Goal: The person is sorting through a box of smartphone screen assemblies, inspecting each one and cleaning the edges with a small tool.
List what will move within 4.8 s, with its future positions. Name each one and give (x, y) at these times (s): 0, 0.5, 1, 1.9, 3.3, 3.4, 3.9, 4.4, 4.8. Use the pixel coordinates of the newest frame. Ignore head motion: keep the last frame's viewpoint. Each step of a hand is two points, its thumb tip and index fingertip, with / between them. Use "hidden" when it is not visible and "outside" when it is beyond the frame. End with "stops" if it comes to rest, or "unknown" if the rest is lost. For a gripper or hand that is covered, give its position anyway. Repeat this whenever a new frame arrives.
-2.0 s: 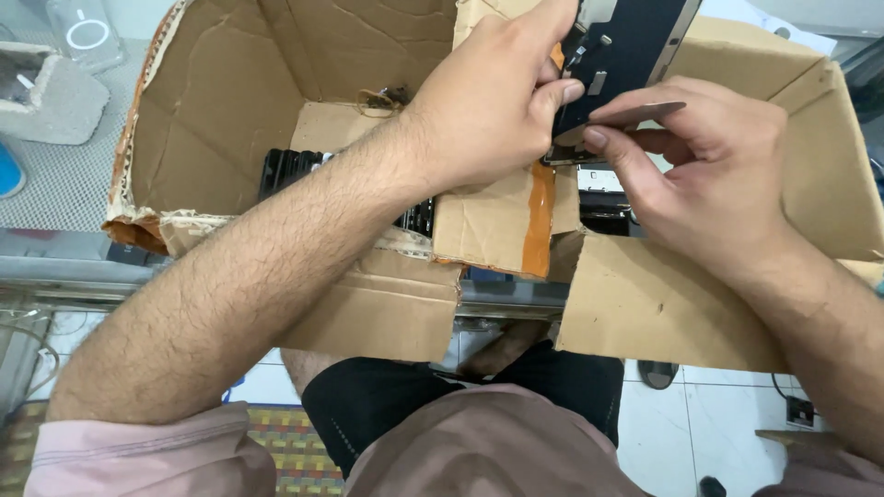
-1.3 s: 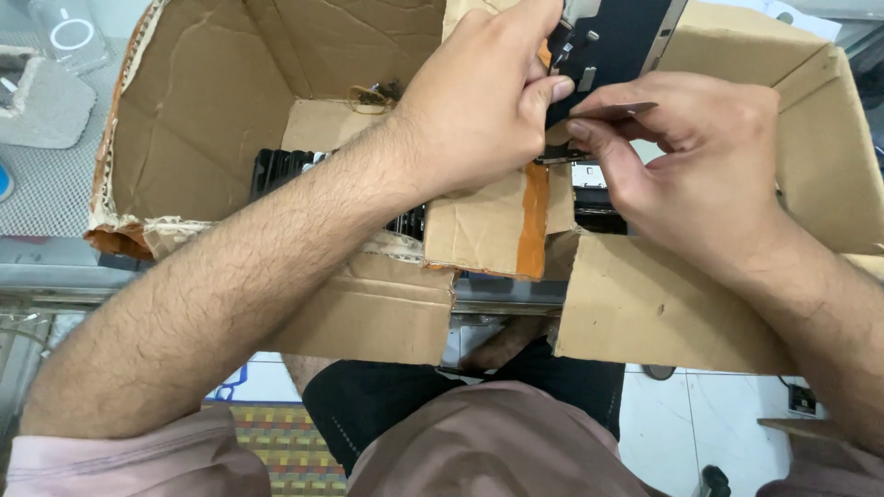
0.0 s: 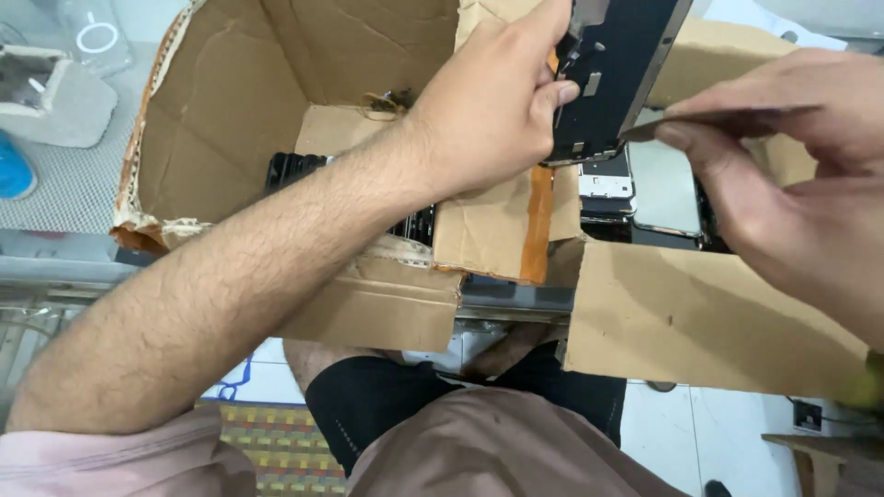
black smartphone screen assembly: (622, 52) (620, 50) (648, 48) (696, 37) (733, 35) (716, 38) (667, 54) (668, 63) (649, 70)
thin flat metal pry tool: (718, 123) (775, 52) (729, 59) (775, 44) (839, 31) (831, 31) (751, 73) (753, 78) (733, 89)
left hand: (564, 86)/(578, 41) (570, 86)/(551, 76) (559, 74)/(583, 90) (570, 254)/(617, 198) (573, 186)/(545, 197) (587, 133)/(597, 124) (601, 144)/(605, 147) (583, 145)/(585, 156) (605, 98)/(645, 54)
right hand: (657, 122)/(673, 118) (728, 80)/(705, 80) (671, 79)/(672, 75) (716, 57)/(716, 76) (765, 51)/(763, 62) (751, 58)/(751, 70) (692, 83)/(698, 81) (688, 88)/(693, 85) (672, 97)/(678, 103)

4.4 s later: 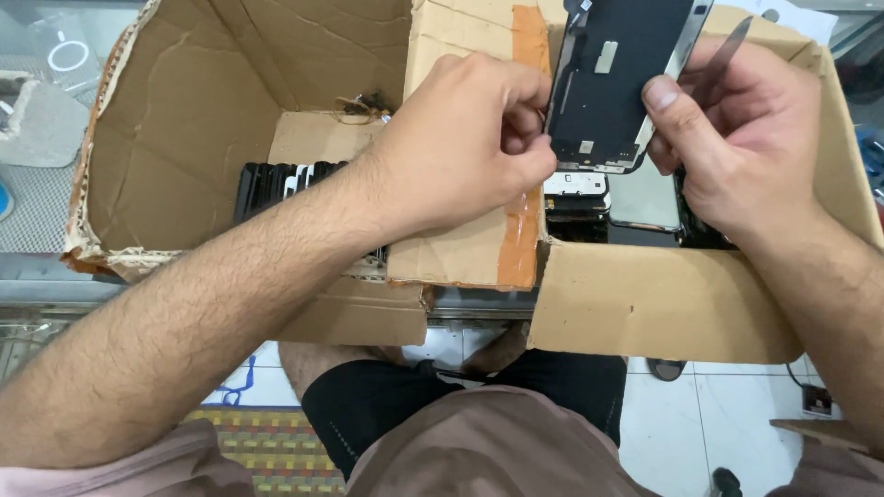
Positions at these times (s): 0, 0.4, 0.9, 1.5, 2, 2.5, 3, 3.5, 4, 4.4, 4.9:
black smartphone screen assembly: (624, 55) (605, 64) (589, 51) (586, 36) (602, 12) (596, 16) (602, 20) (596, 20) stops
thin flat metal pry tool: (717, 68) (697, 79) (649, 108) (659, 102) (627, 94) (594, 106) (592, 111) (586, 117) (592, 104) (585, 118) (579, 116)
left hand: (539, 146)/(541, 157) (555, 97)/(591, 50) (536, 75)/(529, 99) (540, 73)/(537, 43) (531, 76)/(558, 46) (531, 81)/(529, 55) (533, 90)/(523, 71) (529, 93)/(518, 72) (526, 90)/(516, 72) (526, 89)/(513, 74) (522, 90)/(509, 75)
right hand: (650, 80)/(657, 77) (636, 90)/(643, 96) (628, 113)/(617, 80) (594, 117)/(621, 105) (565, 111)/(578, 93) (546, 118)/(556, 116) (548, 123)/(557, 116) (545, 125)/(551, 115) (551, 119)/(554, 122) (548, 119)/(550, 117) (543, 118)/(541, 112)

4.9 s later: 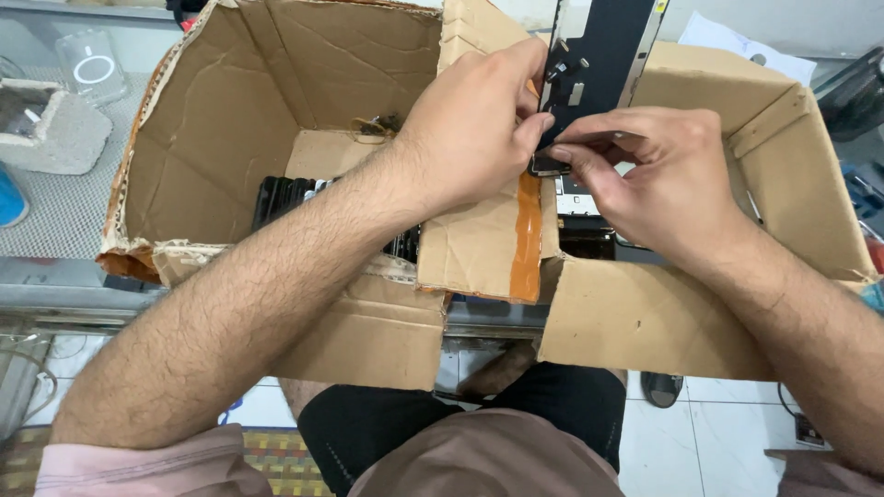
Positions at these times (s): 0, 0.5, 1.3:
right hand: (558, 142)/(556, 137) (556, 154)/(552, 158) (562, 143)/(559, 140)

